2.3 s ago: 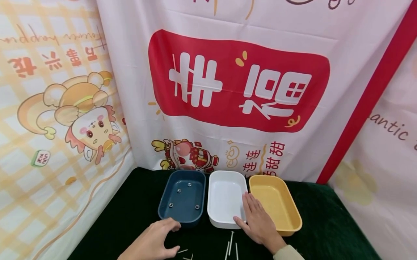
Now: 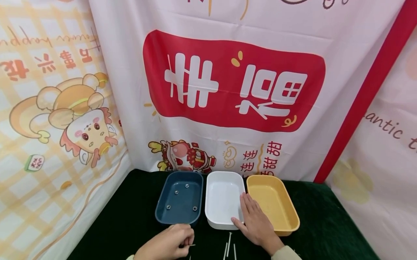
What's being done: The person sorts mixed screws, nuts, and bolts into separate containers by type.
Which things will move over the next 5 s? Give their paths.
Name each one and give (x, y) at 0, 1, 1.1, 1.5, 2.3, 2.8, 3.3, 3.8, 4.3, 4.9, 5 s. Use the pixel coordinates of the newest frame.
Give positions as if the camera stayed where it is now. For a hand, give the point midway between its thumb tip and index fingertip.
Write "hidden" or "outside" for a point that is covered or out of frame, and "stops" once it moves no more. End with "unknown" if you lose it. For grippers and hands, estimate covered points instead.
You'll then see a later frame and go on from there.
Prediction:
short silver screw: (192, 246) (215, 210) (217, 206) (230, 201) stops
thin silver screw: outside outside outside outside outside hidden hidden hidden outside (188, 248) (189, 248)
left hand: (188, 247) (211, 209) (214, 205) (216, 201) (198, 226) (191, 237) (188, 251) (186, 258) (185, 259) (182, 249) (182, 249)

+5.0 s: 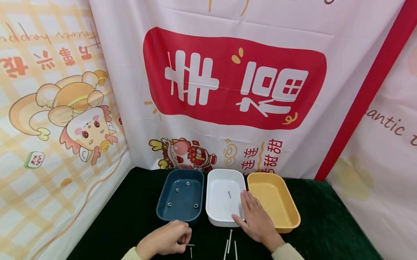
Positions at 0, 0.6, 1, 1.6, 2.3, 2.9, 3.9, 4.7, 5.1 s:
thin silver screw: (190, 245) (202, 229) (215, 212) (235, 208) stops
small silver screw: (191, 252) (191, 252) (191, 252) (191, 252) (191, 252) (191, 252) (191, 252) (192, 246) (193, 243)
left hand: (183, 246) (194, 229) (208, 213) (220, 196) (211, 204) (200, 235) (188, 253) (185, 258) (186, 244)

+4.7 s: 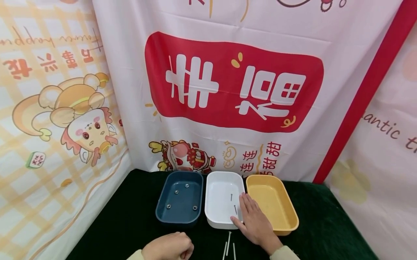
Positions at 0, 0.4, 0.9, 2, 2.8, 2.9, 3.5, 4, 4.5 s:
small silver screw: (192, 249) (192, 245) (203, 214) (233, 211) stops
left hand: outside (185, 246) (196, 215) (216, 191) (211, 198) (211, 201) (214, 227) (220, 252) (219, 258)

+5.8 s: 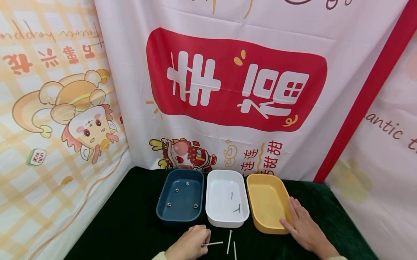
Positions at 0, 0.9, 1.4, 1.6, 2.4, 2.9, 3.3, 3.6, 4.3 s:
long silver bolt: (213, 243) (214, 242) (221, 235) (224, 231) (246, 214) (261, 208) (267, 215) stops
left hand: (204, 246) (204, 244) (209, 237) (213, 232) (235, 213) (249, 209) (257, 205) (251, 205) (238, 222)

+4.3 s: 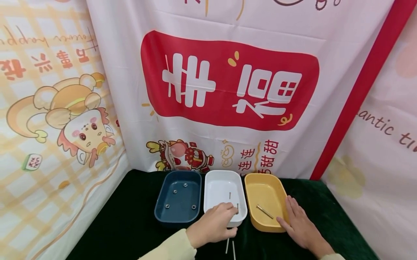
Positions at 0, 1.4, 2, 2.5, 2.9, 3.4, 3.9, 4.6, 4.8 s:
long silver bolt: (227, 246) (227, 246) (227, 237) (226, 239) (227, 243) (230, 239) (240, 226) (252, 213) (255, 211)
left hand: (235, 221) (225, 246) (220, 247) (217, 246) (219, 249) (223, 244) (231, 231) (242, 214) (244, 212)

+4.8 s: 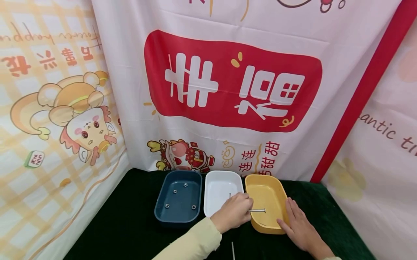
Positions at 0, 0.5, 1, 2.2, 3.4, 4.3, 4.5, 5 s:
long silver bolt: (257, 211) (264, 208) (255, 201) stops
long silver bolt: (233, 251) (233, 251) (233, 251) (233, 251) (233, 251) (228, 256) (227, 257) (238, 254)
left hand: (245, 212) (251, 208) (245, 206) (228, 243) (230, 247) (222, 258) (223, 257) (227, 250)

